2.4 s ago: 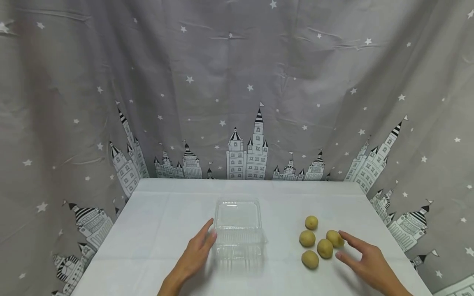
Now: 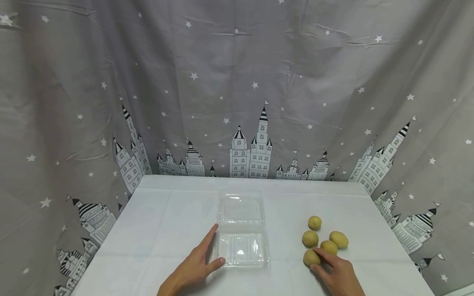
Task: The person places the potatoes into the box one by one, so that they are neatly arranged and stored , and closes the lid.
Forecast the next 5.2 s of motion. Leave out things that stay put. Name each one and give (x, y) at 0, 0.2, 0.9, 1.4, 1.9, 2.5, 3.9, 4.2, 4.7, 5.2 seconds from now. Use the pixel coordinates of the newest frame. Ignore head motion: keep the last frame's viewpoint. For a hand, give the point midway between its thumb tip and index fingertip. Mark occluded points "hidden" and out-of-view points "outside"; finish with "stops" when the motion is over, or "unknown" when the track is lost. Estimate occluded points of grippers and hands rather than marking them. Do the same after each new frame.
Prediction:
round yellow potato: (312, 258) (308, 257) (302, 248) (294, 242) (281, 239) (265, 236) (231, 251) stops
right hand: (301, 256) (299, 255) (293, 248) (284, 240) (272, 236) (256, 234) (221, 249) stops

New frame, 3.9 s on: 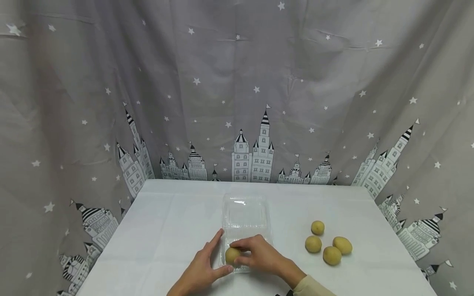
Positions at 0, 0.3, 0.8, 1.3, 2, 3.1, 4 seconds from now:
right hand: (222, 253) (221, 256) (221, 258) (222, 256) (232, 245) (272, 246) (303, 252)

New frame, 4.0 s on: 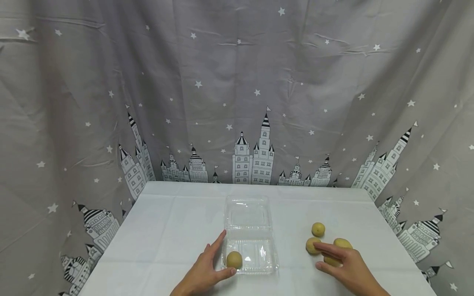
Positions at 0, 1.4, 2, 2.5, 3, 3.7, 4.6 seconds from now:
round yellow potato: (332, 258) (332, 258) (332, 258) (332, 258) (332, 255) (330, 254) (327, 249)
right hand: (304, 253) (334, 262) (331, 261) (328, 258) (324, 255) (321, 252) (318, 248)

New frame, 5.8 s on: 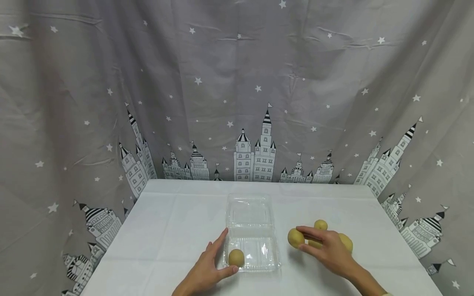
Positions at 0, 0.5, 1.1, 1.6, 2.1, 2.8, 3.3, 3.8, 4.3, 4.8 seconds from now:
round yellow potato: (295, 238) (280, 236) (264, 234) (251, 237) (242, 240) (234, 242) stops
right hand: (287, 237) (272, 234) (255, 233) (242, 237) (232, 239) (223, 240) (224, 241) (225, 241) (232, 240) (248, 239)

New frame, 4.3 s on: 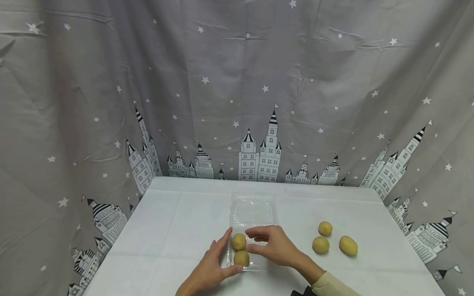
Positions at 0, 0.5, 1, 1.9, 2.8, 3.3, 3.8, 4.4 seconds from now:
right hand: (236, 239) (252, 239) (273, 241) (304, 246) (323, 252) (323, 256) (324, 253) (321, 250)

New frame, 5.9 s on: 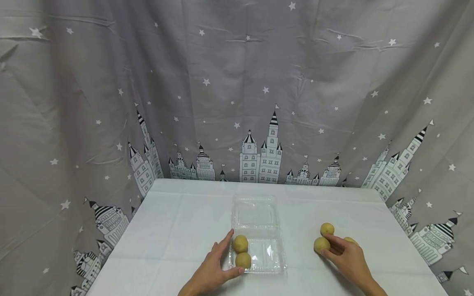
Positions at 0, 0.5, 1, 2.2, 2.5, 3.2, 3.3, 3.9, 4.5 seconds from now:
round yellow potato: (321, 245) (316, 241) (305, 239) (279, 244) (272, 245) (264, 252) (263, 254) (260, 259) (258, 260)
right hand: (313, 241) (306, 238) (295, 236) (268, 240) (262, 242) (253, 249) (252, 251) (248, 256) (244, 258)

